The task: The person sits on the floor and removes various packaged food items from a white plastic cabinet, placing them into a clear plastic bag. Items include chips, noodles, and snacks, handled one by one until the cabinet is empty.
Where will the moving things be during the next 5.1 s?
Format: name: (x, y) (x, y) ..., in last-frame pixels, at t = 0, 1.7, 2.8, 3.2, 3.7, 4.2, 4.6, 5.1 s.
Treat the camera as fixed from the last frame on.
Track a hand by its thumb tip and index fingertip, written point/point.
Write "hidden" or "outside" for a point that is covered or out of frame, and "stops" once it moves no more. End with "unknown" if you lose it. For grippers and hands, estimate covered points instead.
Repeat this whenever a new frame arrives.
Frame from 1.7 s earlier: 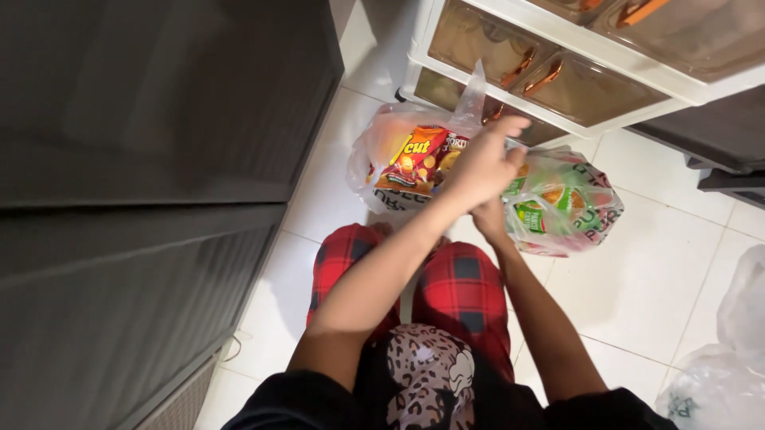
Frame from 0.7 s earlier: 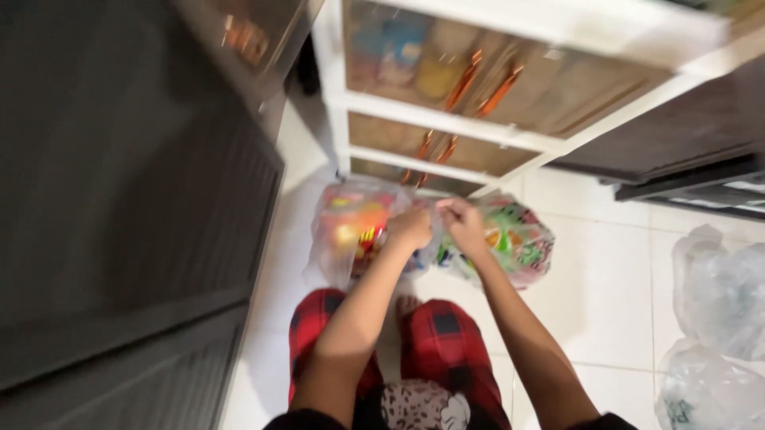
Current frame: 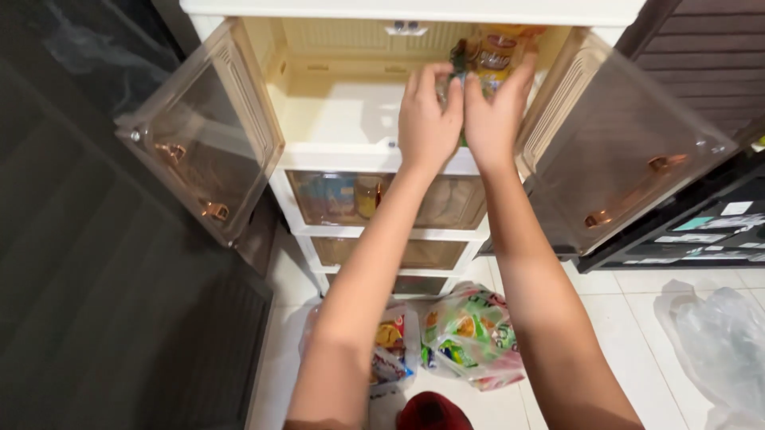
clear plastic grocery bag with chips: (377, 346) (377, 346) (340, 323) (331, 314) (325, 311) (332, 313) (349, 319) (354, 315)
yellow instant noodle cup: (496, 54) hidden (361, 341) (322, 307) (345, 297) stops
left hand: (458, 82)/(450, 67) (423, 167)/(398, 139) (324, 369)/(294, 357) (295, 328)/(291, 314) (239, 298)/(229, 273) (239, 295)/(245, 284) (265, 294)/(271, 282) (294, 304)/(286, 294)

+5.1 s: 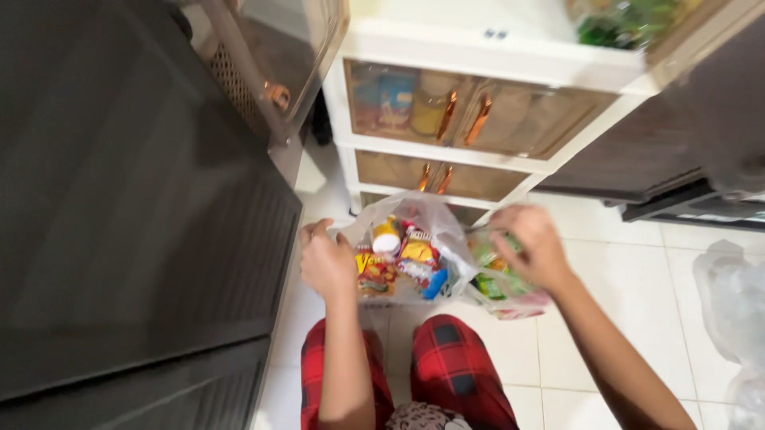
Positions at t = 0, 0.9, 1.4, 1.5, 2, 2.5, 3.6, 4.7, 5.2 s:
clear plastic grocery bag with chips: (400, 251) (368, 256) (368, 256) (368, 256) (368, 256) (368, 256) (388, 262) (372, 255) (383, 262)
green and silver snack pack: (622, 21) outside outside outside outside outside (412, 235) (382, 258) (385, 261)
left hand: (339, 234)/(331, 223) outside outside/(546, 12) (556, 0)/(549, 13) outside outside (354, 248)/(346, 232) (344, 250)/(333, 226) (331, 231)/(307, 217)
right hand: (495, 239)/(493, 223) outside (553, 10)/outside (556, 10)/outside (535, 4)/(569, 2) (594, 14)/outside (419, 247)/(417, 231) (388, 259)/(396, 239) (519, 228)/(509, 219)

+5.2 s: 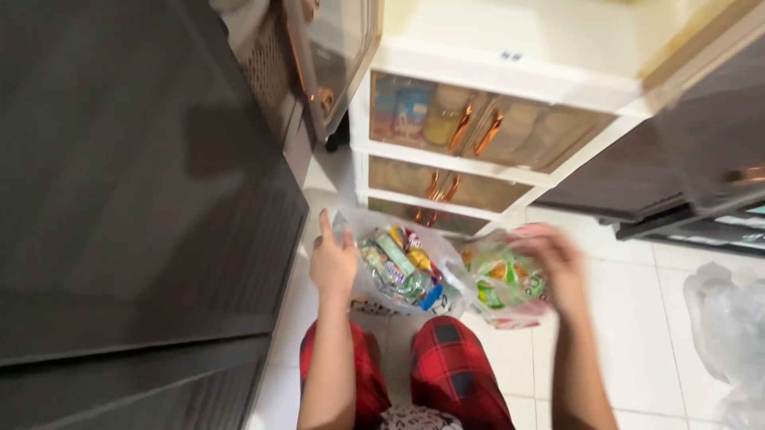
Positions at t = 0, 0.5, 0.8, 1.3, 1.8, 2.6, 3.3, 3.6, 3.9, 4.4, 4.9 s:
clear plastic grocery bag with chips: (397, 265) (457, 315) (457, 315) (457, 315) (457, 315) (403, 276) (438, 269) (476, 286) (556, 296) (723, 304) (707, 257)
left translucent cabinet door with copper handle: (335, 54) (332, 24) (389, 15) (446, 9) (452, 26) stops
right translucent cabinet door with copper handle: (711, 119) outside (748, 63) (659, 23) (647, 49) stops
left hand: (348, 232)/(324, 217) (270, 15)/outside outside outside (508, 75)/(500, 47) (358, 275)/(337, 248) (406, 262)/(405, 262) (470, 214)/(465, 217) (626, 200)/(621, 198) outside (676, 239)/(677, 224)
right hand: (534, 240)/(525, 231) outside outside (571, 18)/outside (532, 73)/(573, 39) (450, 294)/(462, 254) (473, 272)/(476, 267) (495, 232)/(488, 238) (600, 222)/(600, 202) outside (754, 196)/(754, 200)

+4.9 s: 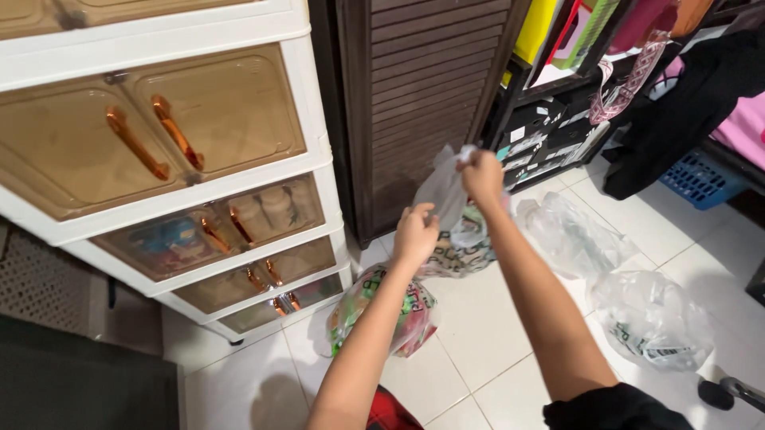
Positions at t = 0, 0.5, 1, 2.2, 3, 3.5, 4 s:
clear plastic grocery bag with chips: (454, 221) (436, 232) (436, 238) (429, 241) stops
left hand: (435, 218)/(431, 207) (430, 223)/(426, 201) (423, 250)/(429, 244) (405, 266)/(407, 255) (295, 323)/(286, 326) (237, 317)/(237, 314) (222, 221)/(203, 207)
right hand: (461, 164)/(464, 166) (443, 202)/(447, 199) (420, 255)/(420, 244) (484, 302)/(480, 293) (469, 330)/(466, 329) (352, 287)/(355, 286) (251, 212)/(256, 200)

